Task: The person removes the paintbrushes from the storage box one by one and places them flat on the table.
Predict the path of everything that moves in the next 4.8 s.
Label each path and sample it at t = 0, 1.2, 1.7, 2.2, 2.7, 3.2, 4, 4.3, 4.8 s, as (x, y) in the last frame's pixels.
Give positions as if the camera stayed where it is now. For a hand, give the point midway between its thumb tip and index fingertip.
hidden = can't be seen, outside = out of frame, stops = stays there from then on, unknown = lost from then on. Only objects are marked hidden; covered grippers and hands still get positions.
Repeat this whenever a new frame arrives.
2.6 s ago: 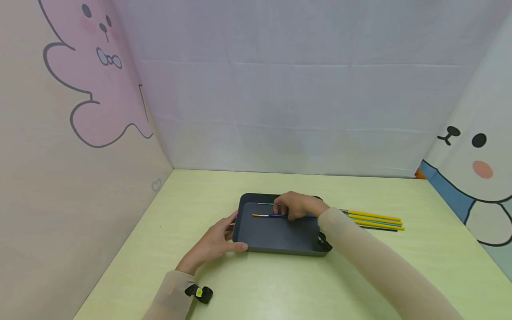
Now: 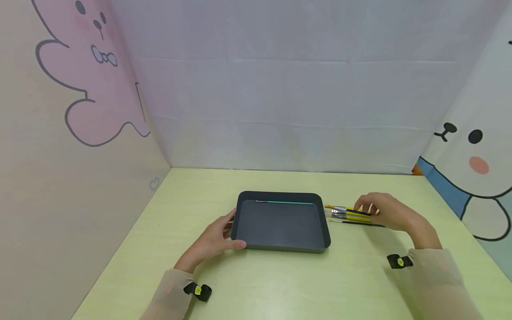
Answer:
dark blue paintbrush: (359, 212) (362, 223) (362, 224) (361, 223) (362, 224) (357, 223) stops
right hand: (360, 216) (362, 224) (362, 225) (364, 224) (362, 222) (356, 217) (339, 205) (331, 200) (318, 201)

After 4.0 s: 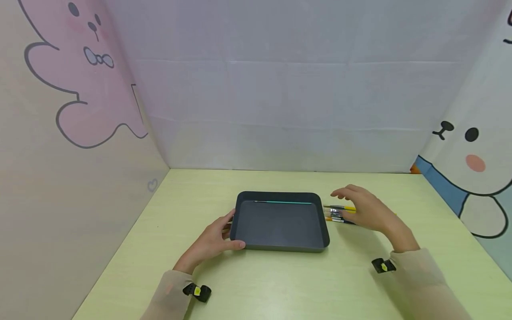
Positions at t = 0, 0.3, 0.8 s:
right hand: (336, 205) (329, 200) (315, 201)

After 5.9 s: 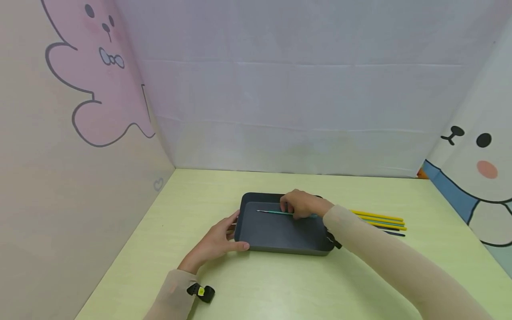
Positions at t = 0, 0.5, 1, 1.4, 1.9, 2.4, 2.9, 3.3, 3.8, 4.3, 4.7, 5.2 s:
thin teal paintbrush: (287, 213) (289, 209) (304, 204) (320, 207) (341, 211) (353, 213) (363, 218) (366, 223) (366, 226) stops
right hand: (289, 214) (296, 210) (313, 205) (329, 210) (350, 215) (363, 218) (371, 223) (373, 226) (372, 229) stops

